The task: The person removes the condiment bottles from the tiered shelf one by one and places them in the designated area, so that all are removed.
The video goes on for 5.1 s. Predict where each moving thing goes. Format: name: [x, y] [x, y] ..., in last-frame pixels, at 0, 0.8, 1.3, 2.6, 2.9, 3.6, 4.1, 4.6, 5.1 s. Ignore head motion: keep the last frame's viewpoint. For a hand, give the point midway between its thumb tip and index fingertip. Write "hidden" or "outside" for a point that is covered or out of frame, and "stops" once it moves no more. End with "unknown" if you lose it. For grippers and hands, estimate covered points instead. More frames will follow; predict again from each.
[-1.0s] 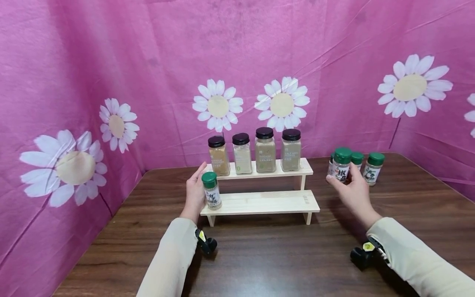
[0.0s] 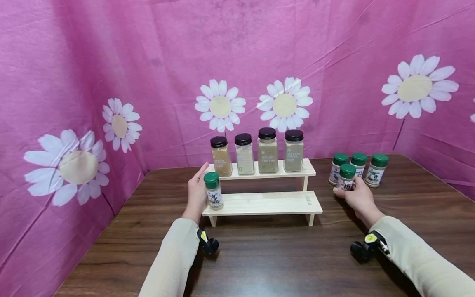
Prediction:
right hand: [347, 186] [349, 187] [353, 179] [335, 144] [317, 143] [274, 158] [252, 178] [231, 186] [221, 190]

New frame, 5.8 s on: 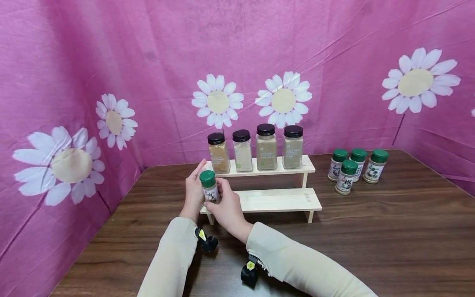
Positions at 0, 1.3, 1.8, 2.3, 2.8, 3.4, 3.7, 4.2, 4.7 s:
green-capped spice shaker: [210, 188] [225, 179] [243, 175] [257, 174] [272, 175] [295, 173] [310, 172] [334, 167] [362, 165]
right hand: [212, 193] [227, 182] [245, 178] [259, 179] [276, 180] [298, 177] [312, 176] [337, 171] [366, 168]

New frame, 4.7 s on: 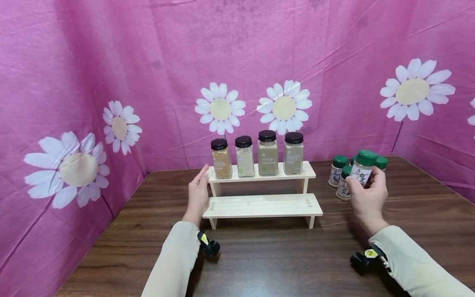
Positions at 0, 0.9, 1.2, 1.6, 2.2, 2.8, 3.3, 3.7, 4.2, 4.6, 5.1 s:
green-capped spice shaker: [361, 170] [377, 175] [369, 180] [367, 181] stops
right hand: [365, 173] [379, 181] [373, 183] [367, 185] [367, 184] [384, 155] [363, 139] [334, 136] [309, 143] [302, 146] [300, 149]

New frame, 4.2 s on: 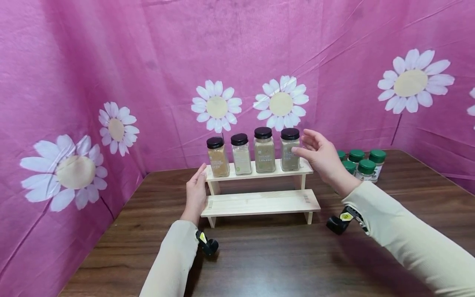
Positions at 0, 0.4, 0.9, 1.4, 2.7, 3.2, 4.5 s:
black-lidded jar of grayish spice: [290, 149] [290, 150] [291, 149] [291, 149] [322, 146] [348, 147] [401, 154]
right hand: [305, 139] [299, 143] [296, 146] [296, 146] [329, 141] [356, 141] [412, 150]

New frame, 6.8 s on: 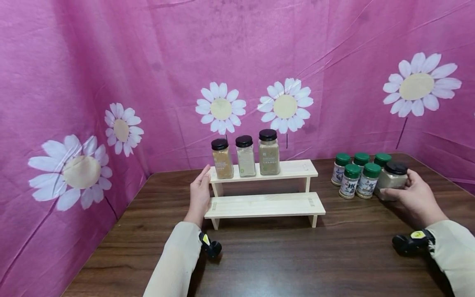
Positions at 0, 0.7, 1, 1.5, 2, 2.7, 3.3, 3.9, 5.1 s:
right hand: [395, 183] [407, 159] [411, 141] [379, 129] [341, 129] [298, 142] [277, 149] [274, 152] [277, 149]

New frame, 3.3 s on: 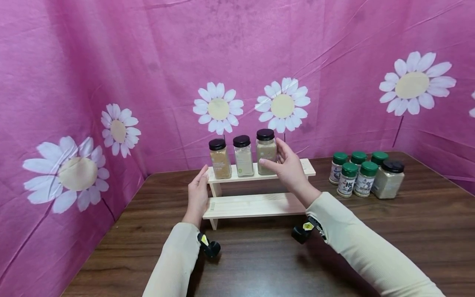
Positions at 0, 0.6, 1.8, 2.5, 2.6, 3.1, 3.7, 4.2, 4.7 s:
large black-lidded jar of tan spice: [266, 152] [267, 152] [270, 149] [283, 150] [285, 151] [305, 156] [324, 168] [343, 180] [360, 185]
right hand: [275, 148] [271, 152] [275, 149] [289, 149] [291, 150] [310, 157] [331, 169] [352, 182] [368, 189]

